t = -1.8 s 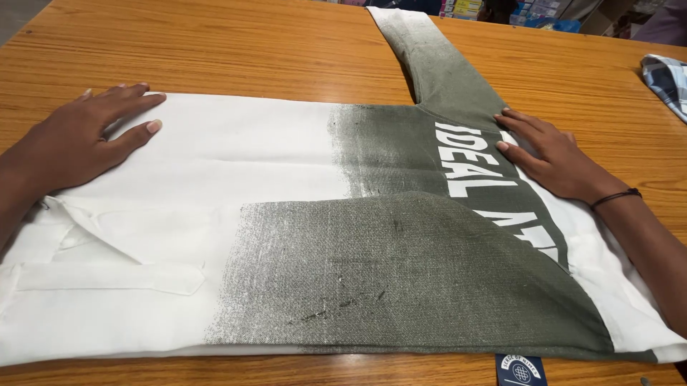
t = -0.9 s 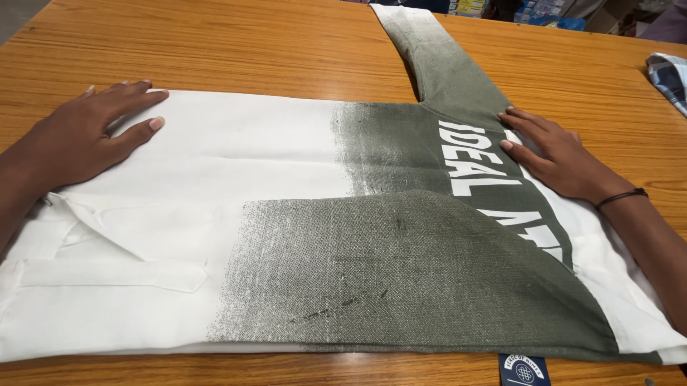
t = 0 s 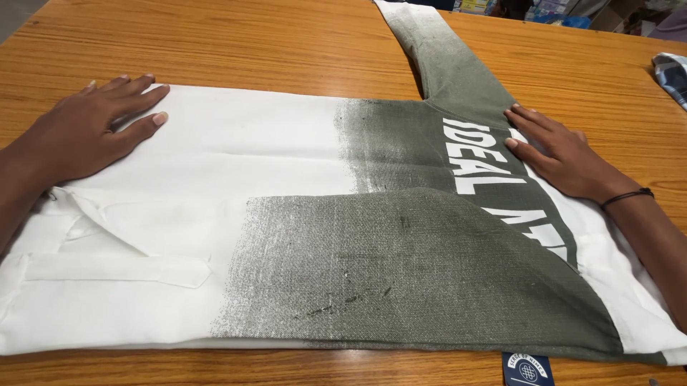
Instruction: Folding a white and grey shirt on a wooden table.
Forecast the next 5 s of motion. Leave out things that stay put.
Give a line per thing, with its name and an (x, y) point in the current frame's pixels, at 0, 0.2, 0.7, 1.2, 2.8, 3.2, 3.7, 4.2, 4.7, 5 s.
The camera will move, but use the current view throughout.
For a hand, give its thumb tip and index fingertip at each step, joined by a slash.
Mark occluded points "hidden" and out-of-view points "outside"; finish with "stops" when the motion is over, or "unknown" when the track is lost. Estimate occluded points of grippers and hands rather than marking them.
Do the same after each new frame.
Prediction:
white and grey shirt: (350, 213) (350, 213) (350, 213) (350, 213) (333, 241) (333, 251) (332, 265) (344, 226) (338, 242) (337, 247)
left hand: (158, 126)/(156, 90) (157, 126)/(156, 91) (158, 126)/(155, 90) (155, 118)/(149, 80) (2, 226)/(4, 207) (28, 271)/(58, 249) (72, 270)/(75, 233) (116, 86)/(113, 73) (62, 212)/(74, 206) (74, 245)/(79, 232)
right hand: (513, 146)/(513, 116) (513, 146)/(512, 115) (512, 146)/(512, 115) (522, 131)/(536, 93) (645, 197)/(672, 156) (625, 250)/(647, 200) (607, 265)/(616, 198) (601, 100)/(610, 81) (624, 208)/(622, 168) (615, 246)/(606, 202)

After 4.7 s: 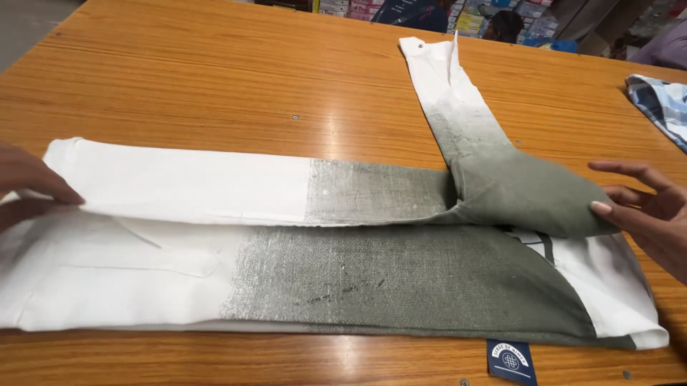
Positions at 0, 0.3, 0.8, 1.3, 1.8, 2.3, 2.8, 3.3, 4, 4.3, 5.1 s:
white and grey shirt: (335, 238) (334, 243) (331, 239) (326, 231) (328, 231) (344, 214) (340, 234) (359, 240) (336, 225) (341, 228) (346, 240)
left hand: (67, 208)/(79, 202) (79, 239)/(84, 227) (249, 199)/(256, 161) (229, 200)/(237, 146) (148, 192)/(142, 143) (184, 249)/(192, 190) (161, 241)/(181, 182) (181, 240)/(192, 185) (350, 216)/(334, 101) (361, 127)/(348, 64) (141, 285)/(170, 245)
right hand: (599, 210)/(596, 173) (592, 245)/(583, 205) (489, 169)/(478, 145) (435, 200)/(424, 163) (433, 191)/(422, 156) (469, 163)/(465, 131) (490, 142)/(501, 136) (441, 107)/(444, 88) (457, 106)/(426, 69) (501, 116)/(466, 71) (520, 183)/(516, 163)

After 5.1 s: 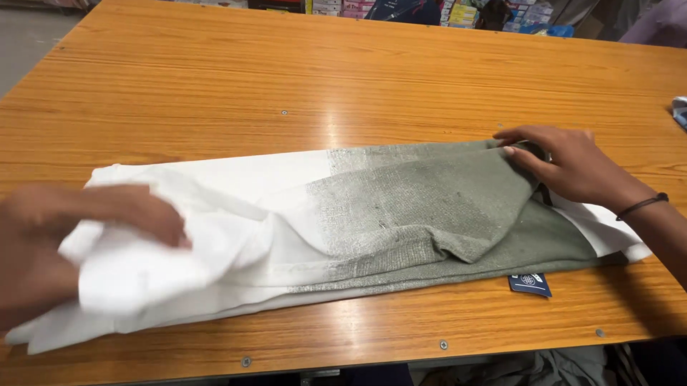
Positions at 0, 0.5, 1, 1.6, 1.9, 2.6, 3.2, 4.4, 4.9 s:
white and grey shirt: (343, 222) (334, 222) (330, 221) (324, 208) (325, 216) (330, 219) (384, 181) (364, 167) (361, 169)
left hand: (151, 276)/(175, 238) (171, 224)/(159, 160) (111, 189)/(130, 177) (115, 136)/(110, 135) (123, 134)/(116, 129) (159, 201)/(140, 164) (241, 307)/(230, 259) (312, 197)/(327, 155) (320, 219)/(330, 176)
right hand: (507, 158)/(502, 139) (508, 158)/(506, 150) (511, 152)/(507, 134) (502, 136)/(500, 127) (498, 132)/(497, 125) (465, 202)/(460, 161) (425, 133)/(427, 105) (366, 230)/(346, 180) (390, 196)/(386, 172)

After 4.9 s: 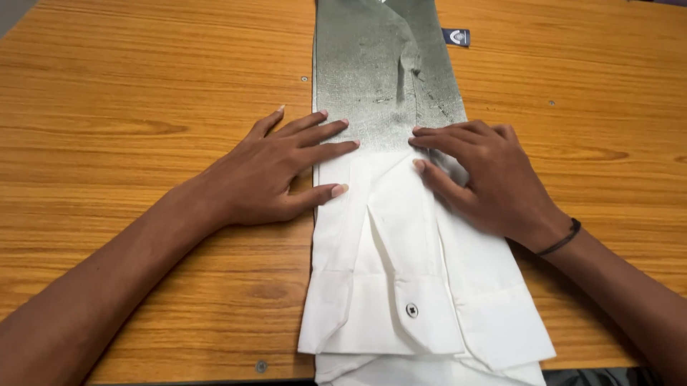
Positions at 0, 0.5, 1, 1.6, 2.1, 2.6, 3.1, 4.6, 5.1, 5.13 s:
white and grey shirt: (389, 139) (395, 143) (395, 142) (389, 140) (391, 142) (393, 142) (393, 142) (387, 141) (459, 107) (461, 107)
left hand: (339, 194)/(352, 146) (345, 188)/(353, 143) (311, 209)/(363, 161) (312, 200)/(351, 161) (322, 195)/(329, 190) (320, 191)/(322, 188) (365, 287)/(358, 245) (379, 225)/(406, 184) (334, 141)/(346, 107) (331, 136)/(343, 102)
right hand: (420, 172)/(415, 145) (415, 257)/(391, 214) (465, 307)/(436, 295) (488, 278)/(482, 277) (478, 302)/(463, 302) (477, 304)/(463, 306) (485, 329)/(438, 311) (419, 209)/(397, 159) (460, 142)/(462, 100) (458, 144)/(460, 102)

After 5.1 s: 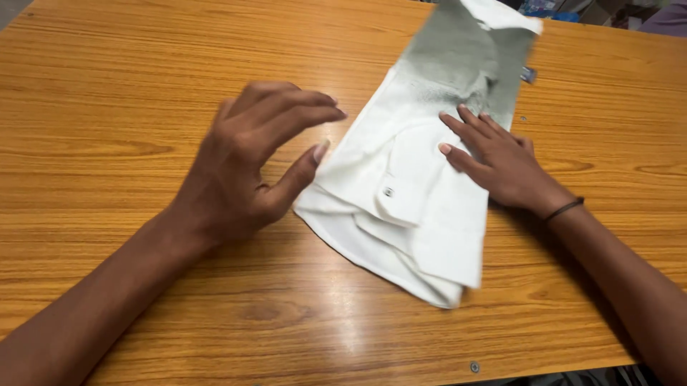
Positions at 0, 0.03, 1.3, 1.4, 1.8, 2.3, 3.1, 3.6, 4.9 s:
white and grey shirt: (440, 123) (442, 123) (355, 127) (354, 126) (353, 130) (353, 129) (355, 128) (337, 141) (343, 139)
left hand: (325, 158)/(337, 125) (322, 153)/(333, 120) (194, 132)/(203, 122) (189, 134)/(199, 121) (249, 153)/(254, 129) (231, 144)/(239, 134) (242, 126)/(232, 112) (213, 102)/(194, 85) (231, 120)/(213, 84)
right hand: (443, 156)/(442, 117) (440, 158)/(440, 119) (457, 140)/(455, 129) (455, 142)/(452, 131) (452, 142)/(448, 130) (456, 142)/(443, 133) (469, 133)/(459, 109) (459, 130)/(452, 123) (491, 118)/(510, 86)

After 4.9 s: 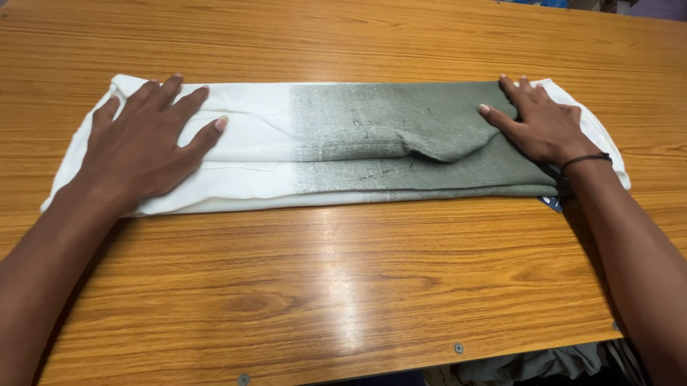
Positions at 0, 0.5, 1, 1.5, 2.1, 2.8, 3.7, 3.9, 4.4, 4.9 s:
white and grey shirt: (335, 143) (341, 138) (359, 130) (371, 126) (402, 131) (394, 140) (370, 153) stops
left hand: (217, 128)/(200, 92) (232, 134)/(219, 97) (233, 132)/(220, 107) (254, 147)/(246, 120) (309, 204)/(317, 189) (325, 235)/(309, 237) (347, 273)/(311, 252) (345, 270)/(310, 249) (308, 255)/(323, 248) (296, 235)/(303, 233)
right hand: (487, 116)/(505, 82) (444, 134)/(445, 98) (434, 142)/(431, 112) (412, 146)/(411, 105) (451, 137)/(450, 96) (399, 173)/(389, 129) (400, 186)/(388, 161) (407, 189)/(395, 165) (428, 197)/(399, 186) (427, 204)/(398, 193)

